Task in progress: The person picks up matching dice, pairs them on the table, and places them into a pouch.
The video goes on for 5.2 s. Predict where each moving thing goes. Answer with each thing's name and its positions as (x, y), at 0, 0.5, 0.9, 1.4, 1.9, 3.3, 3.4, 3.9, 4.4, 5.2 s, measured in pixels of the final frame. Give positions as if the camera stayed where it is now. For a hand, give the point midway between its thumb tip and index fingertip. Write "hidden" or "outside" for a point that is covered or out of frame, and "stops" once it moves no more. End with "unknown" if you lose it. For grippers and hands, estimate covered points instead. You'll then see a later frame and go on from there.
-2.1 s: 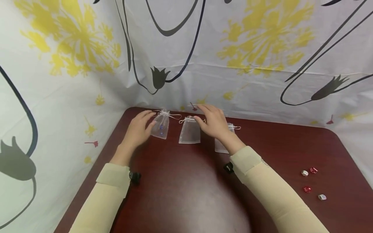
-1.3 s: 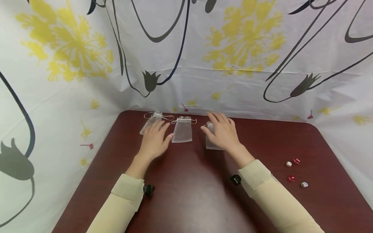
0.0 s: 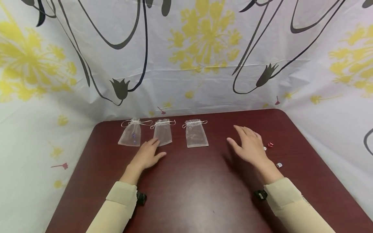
red die: (267, 162) (267, 162) (267, 162) (267, 163) (268, 162) (226, 161) (221, 162) (204, 169) (196, 177) (192, 180)
right hand: (235, 132) (264, 138) (267, 156) (268, 162) (270, 162) (227, 162) (223, 163) (206, 170) (197, 179) (194, 183)

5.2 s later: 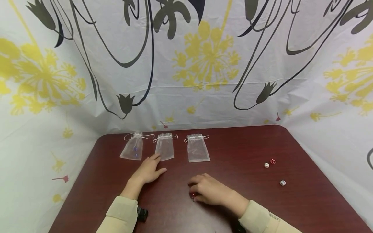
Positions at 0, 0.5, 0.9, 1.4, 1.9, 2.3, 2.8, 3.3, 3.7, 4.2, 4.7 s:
right hand: (195, 197) (195, 197) (201, 185) (218, 166) (246, 155) (266, 154) (277, 158) (277, 162) (276, 161) (276, 161) (269, 158)

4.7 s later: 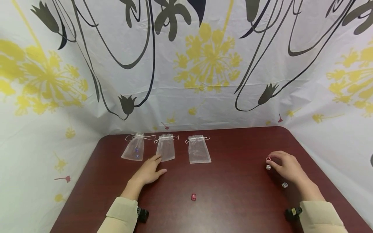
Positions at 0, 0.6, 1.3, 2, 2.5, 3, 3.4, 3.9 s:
red die: (268, 159) (255, 165) (231, 177) (214, 186) (207, 192) (205, 195) stops
right hand: (271, 160) (257, 166) (233, 178) (217, 188) (209, 194) (207, 196) (207, 197) (206, 190)

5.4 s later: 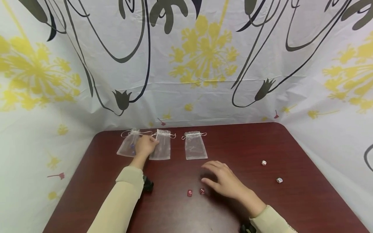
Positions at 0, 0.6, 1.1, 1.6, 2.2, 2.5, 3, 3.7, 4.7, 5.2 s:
sheer white drawstring pouch: (162, 145) (165, 144) (167, 143) (170, 145) (179, 156) (181, 158) (182, 156) (183, 157) (177, 156) (175, 158)
left hand: (160, 142) (163, 140) (164, 140) (167, 144) (176, 153) (177, 155) (173, 151) (180, 152) (175, 154) (171, 152)
right hand: (205, 173) (203, 170) (202, 167) (200, 162) (196, 147) (194, 147) (193, 149) (189, 150) (188, 151) (195, 152)

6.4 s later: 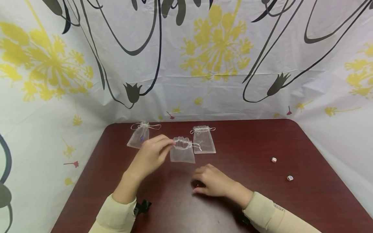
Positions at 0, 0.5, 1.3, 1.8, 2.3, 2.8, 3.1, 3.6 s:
sheer white drawstring pouch: (182, 151) (182, 151) (181, 153) (183, 153) (189, 158) (184, 155) stops
red die: (197, 186) (198, 185) (197, 165) (197, 144) (188, 155) (179, 166) stops
left hand: (177, 146) (177, 146) (177, 147) (178, 147) (184, 150) (177, 148) stops
right hand: (196, 186) (198, 188) (198, 168) (197, 146) (188, 143) (206, 159) (208, 175) (210, 185)

